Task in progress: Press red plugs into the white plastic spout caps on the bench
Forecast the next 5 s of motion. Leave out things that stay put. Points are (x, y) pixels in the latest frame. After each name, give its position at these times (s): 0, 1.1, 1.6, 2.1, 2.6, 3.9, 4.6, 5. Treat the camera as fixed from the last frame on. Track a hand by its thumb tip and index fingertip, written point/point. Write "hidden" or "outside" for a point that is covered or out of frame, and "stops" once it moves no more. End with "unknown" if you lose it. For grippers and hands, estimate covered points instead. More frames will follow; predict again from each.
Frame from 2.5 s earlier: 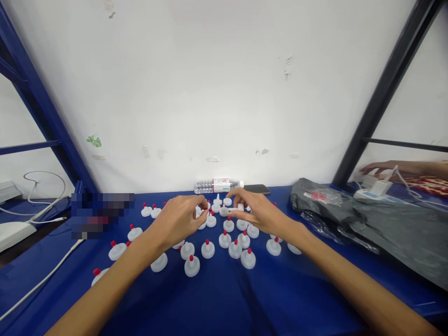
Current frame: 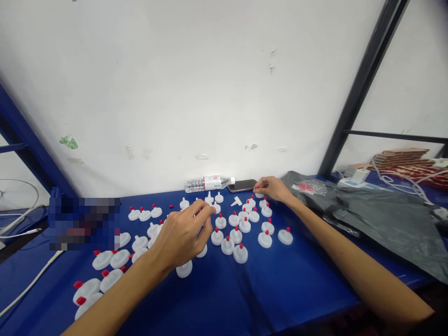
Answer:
white plastic spout cap: (237, 202) (238, 202) (236, 198) (234, 198) (234, 198) (217, 204) (216, 205) (215, 210)
left hand: (206, 216)/(214, 214) (191, 218)/(186, 216) (178, 227)/(170, 224) (179, 231)/(174, 226) (182, 232)/(177, 227) (207, 200)/(207, 203) (211, 201)/(206, 203) (212, 205)/(205, 197)
right hand: (253, 190)/(254, 187) (236, 202)/(236, 198) (235, 197)/(233, 193) (235, 198)/(231, 196) (234, 197)/(230, 194) (216, 211)/(214, 199) (214, 215)/(215, 200) (212, 218)/(206, 201)

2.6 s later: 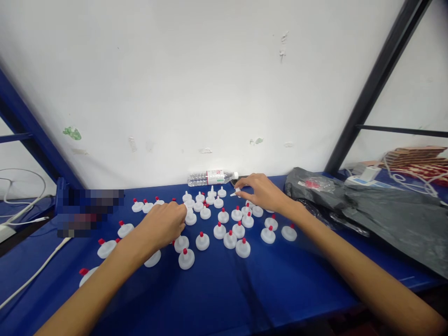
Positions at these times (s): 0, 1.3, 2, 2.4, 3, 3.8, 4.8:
white plastic spout cap: (237, 192) (221, 198) (220, 199) (219, 204) (221, 204) (241, 189) (242, 199)
small red plug: hidden hidden (213, 194) hidden hidden (239, 185) (240, 191)
left hand: (184, 225)/(179, 220) (210, 194)/(210, 196) (214, 195)/(209, 197) (215, 199)/(208, 190) (217, 198)/(210, 186) (194, 198)/(197, 200) (195, 214)/(192, 212)
right hand: (237, 192)/(234, 189) (219, 205)/(217, 193) (217, 209)/(219, 194) (215, 212)/(209, 195) (217, 211)/(214, 194) (238, 190)/(238, 181) (238, 197)/(238, 191)

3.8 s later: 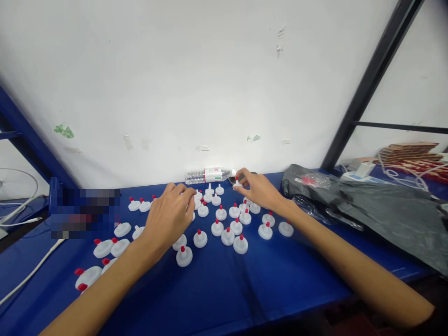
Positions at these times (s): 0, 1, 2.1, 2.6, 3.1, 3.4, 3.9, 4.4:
white plastic spout cap: (238, 187) (239, 196) stops
white plastic spout cap: hidden hidden hidden (208, 199) (215, 199) (219, 197) (215, 205) (213, 211)
left hand: (190, 196)/(194, 198) (192, 212)/(190, 210) (184, 208)/(180, 206) (210, 188)/(210, 193) (195, 185)/(202, 189) (108, 192)/(120, 185) (121, 259)/(107, 229) (123, 251)/(122, 236)
right hand: (236, 187)/(235, 179) (235, 194)/(236, 189) (236, 181)/(234, 186) (211, 215)/(205, 192) (218, 202)/(213, 197) (220, 199)/(215, 196) (217, 207)/(211, 205) (215, 211)/(208, 209)

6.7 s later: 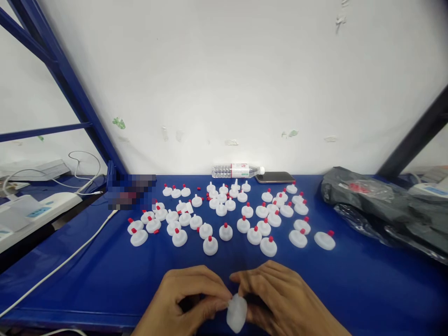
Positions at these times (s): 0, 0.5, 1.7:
white plastic spout cap: (237, 314) (148, 255) hidden
small red plug: (229, 302) (140, 247) hidden
left hand: (228, 294)/(237, 309) (144, 246)/(147, 241) (155, 246)/(156, 245)
right hand: (239, 315)/(241, 301) (239, 306)/(230, 281) (244, 291)/(237, 290)

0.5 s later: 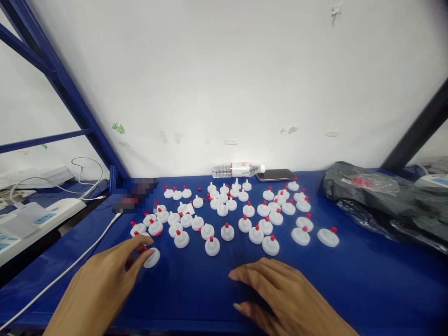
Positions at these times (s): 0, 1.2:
left hand: (146, 249)/(150, 243) (158, 248)/(159, 247)
right hand: (240, 307)/(232, 281) (246, 291)/(239, 290)

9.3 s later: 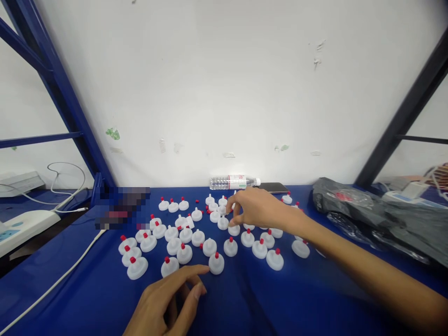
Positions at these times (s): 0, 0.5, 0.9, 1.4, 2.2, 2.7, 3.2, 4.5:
white plastic spout cap: (209, 247) (210, 246) (188, 286) (190, 280) (191, 279) (192, 281) (194, 280) (211, 243)
small red plug: (201, 245) (201, 245) hidden hidden hidden (195, 263) (197, 261) (213, 234)
right hand: (229, 225)/(229, 217) (209, 236)/(211, 241) (181, 268)/(182, 274) (201, 244)/(197, 245) (203, 247)/(203, 250) (196, 268)/(191, 265) (192, 275)/(191, 269) (197, 226)/(198, 220)

